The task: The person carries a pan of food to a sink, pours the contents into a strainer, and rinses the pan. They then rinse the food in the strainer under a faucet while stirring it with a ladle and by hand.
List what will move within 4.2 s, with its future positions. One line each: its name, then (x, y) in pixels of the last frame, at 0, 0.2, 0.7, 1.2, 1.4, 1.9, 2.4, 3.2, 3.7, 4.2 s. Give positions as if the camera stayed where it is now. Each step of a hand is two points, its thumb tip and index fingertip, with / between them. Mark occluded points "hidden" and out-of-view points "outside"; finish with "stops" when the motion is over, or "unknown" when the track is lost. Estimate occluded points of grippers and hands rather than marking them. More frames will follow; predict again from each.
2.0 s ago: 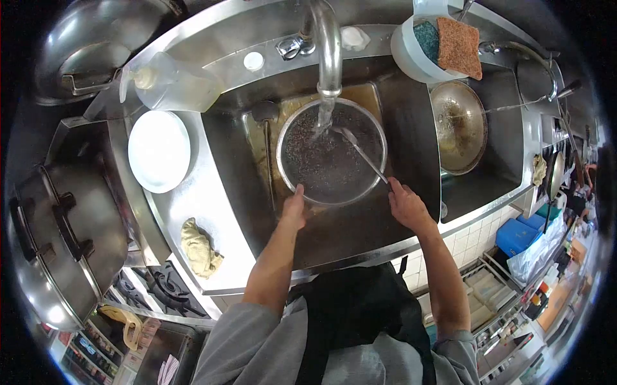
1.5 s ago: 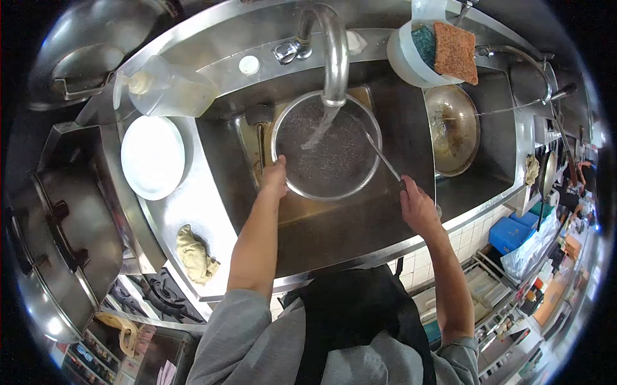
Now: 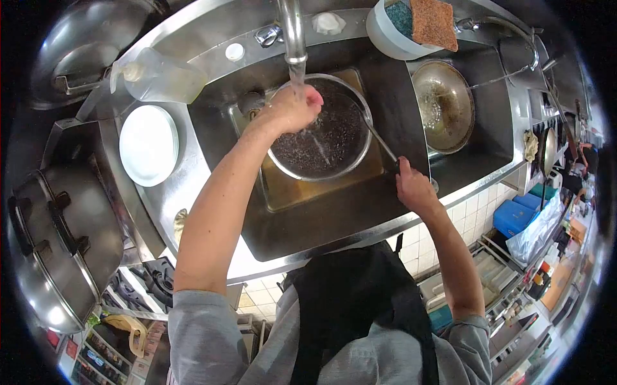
long metal ladle with black handle: (382, 142) (373, 154) (352, 175) (332, 167) (344, 151) (343, 135) (363, 152) (358, 179) (333, 148) (360, 173)
left hand: (317, 107)/(316, 103) (317, 108)/(315, 102) (318, 112)/(315, 107) (309, 108)/(308, 106) (309, 105)/(309, 103) (305, 109)/(306, 103) (282, 119)/(279, 117) (293, 178)/(297, 182) (292, 178)/(294, 181) (289, 178)/(291, 180)
right hand: (400, 177)/(402, 163) (395, 187)/(397, 178) (367, 198)/(370, 201) (350, 198)/(348, 194) (370, 190)/(370, 180) (369, 164)/(364, 143) (394, 189)/(390, 169) (382, 214)/(381, 196) (356, 183)/(357, 166) (388, 204)/(385, 187)

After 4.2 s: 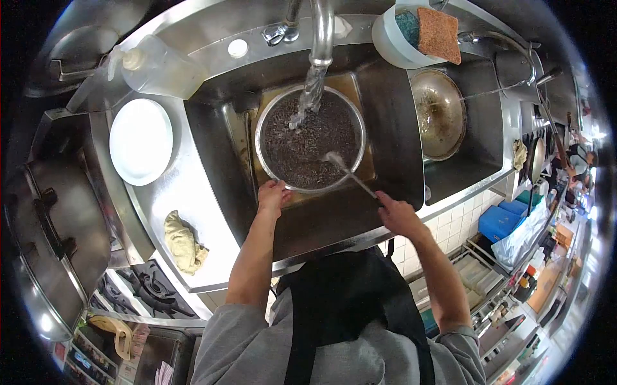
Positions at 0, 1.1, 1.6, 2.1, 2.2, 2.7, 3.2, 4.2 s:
long metal ladle with black handle: (355, 178) (338, 177) (355, 154) (356, 145) (362, 145) (355, 165) (330, 168) (367, 174)
left hand: (282, 181)/(284, 183) (269, 165)/(263, 159) (305, 121)/(308, 119) (299, 118)/(297, 117) (292, 124)/(289, 119) (294, 150)/(283, 134) (297, 139)/(290, 124) (298, 153)/(284, 138)
right hand: (382, 210)/(380, 192) (363, 207)/(361, 192) (375, 194)/(376, 176) (375, 179)/(378, 164) (383, 178)/(387, 166) (367, 192)/(374, 198) (345, 199)/(348, 202) (380, 207)/(387, 204)

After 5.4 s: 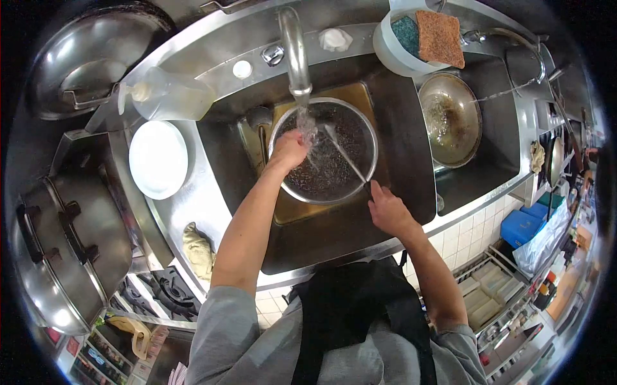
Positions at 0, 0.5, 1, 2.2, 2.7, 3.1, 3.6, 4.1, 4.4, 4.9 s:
long metal ladle with black handle: (347, 159) (358, 191) (370, 201) (367, 198) (350, 161) (352, 182) (360, 188) (360, 165) (375, 169) (374, 162)
left hand: (307, 142)/(309, 139) (329, 139)/(333, 134) (313, 149)/(316, 141) (293, 188)/(283, 184) (294, 187)/(288, 184) (290, 186)/(287, 186) (292, 186)/(288, 185) (306, 167)/(299, 148) (318, 182)/(315, 163) (307, 149)/(294, 131)
right hand: (373, 203)/(376, 184) (390, 232)/(391, 210) (397, 234)/(397, 215) (395, 230)/(395, 214) (375, 192)/(376, 178) (378, 215)/(379, 202) (384, 216)/(386, 203) (387, 203)/(389, 188) (398, 212)/(401, 198) (397, 197)/(401, 189)

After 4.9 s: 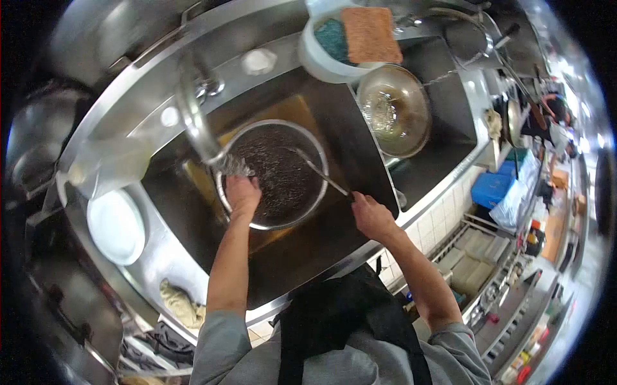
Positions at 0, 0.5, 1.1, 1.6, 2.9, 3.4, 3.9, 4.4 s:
long metal ladle with black handle: (324, 176) (305, 202) (324, 176) (298, 177) (317, 190) (324, 182) (328, 204) (299, 190)
left hand: (255, 178)/(238, 163) (275, 196)/(268, 186) (261, 156)/(252, 138) (253, 188)/(251, 180) (242, 176)/(239, 169) (246, 185)/(230, 180) (276, 178)/(266, 181) (262, 179)/(251, 170)
right hand: (355, 206)/(358, 197) (325, 220)/(327, 230) (354, 216)/(357, 201) (331, 207)/(332, 193) (353, 229)/(355, 217) (355, 218)/(358, 205) (347, 224)/(351, 230) (316, 223)/(316, 221)

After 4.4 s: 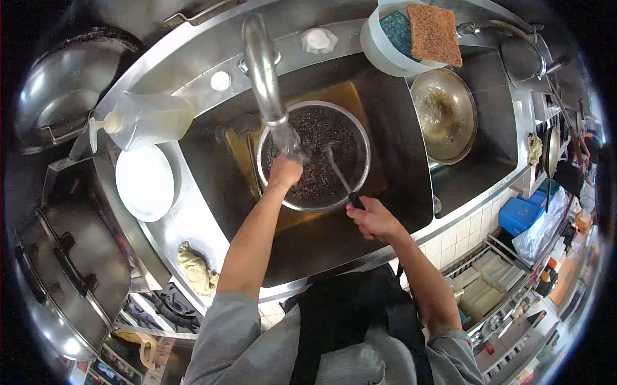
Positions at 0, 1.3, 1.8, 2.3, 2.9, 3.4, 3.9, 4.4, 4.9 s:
long metal ladle with black handle: (340, 176) (364, 215) (336, 167) (363, 183) (382, 188) (431, 167) (448, 145) (422, 147) (422, 147)
left hand: (303, 159)/(293, 148) (293, 184)/(295, 170) (296, 191)/(297, 176) (305, 169)/(300, 154) (306, 186)/(302, 175) (301, 161)/(303, 154) (300, 166)/(301, 163) (292, 153)/(293, 142) (246, 57)/(254, 71)
right hand: (351, 212)/(351, 211) (404, 255)/(394, 231) (369, 209)/(363, 188) (391, 234)/(391, 210) (409, 249)/(411, 225) (438, 246)/(447, 229) (456, 188)/(461, 175) (315, 159)/(308, 148) (315, 168)/(310, 159)

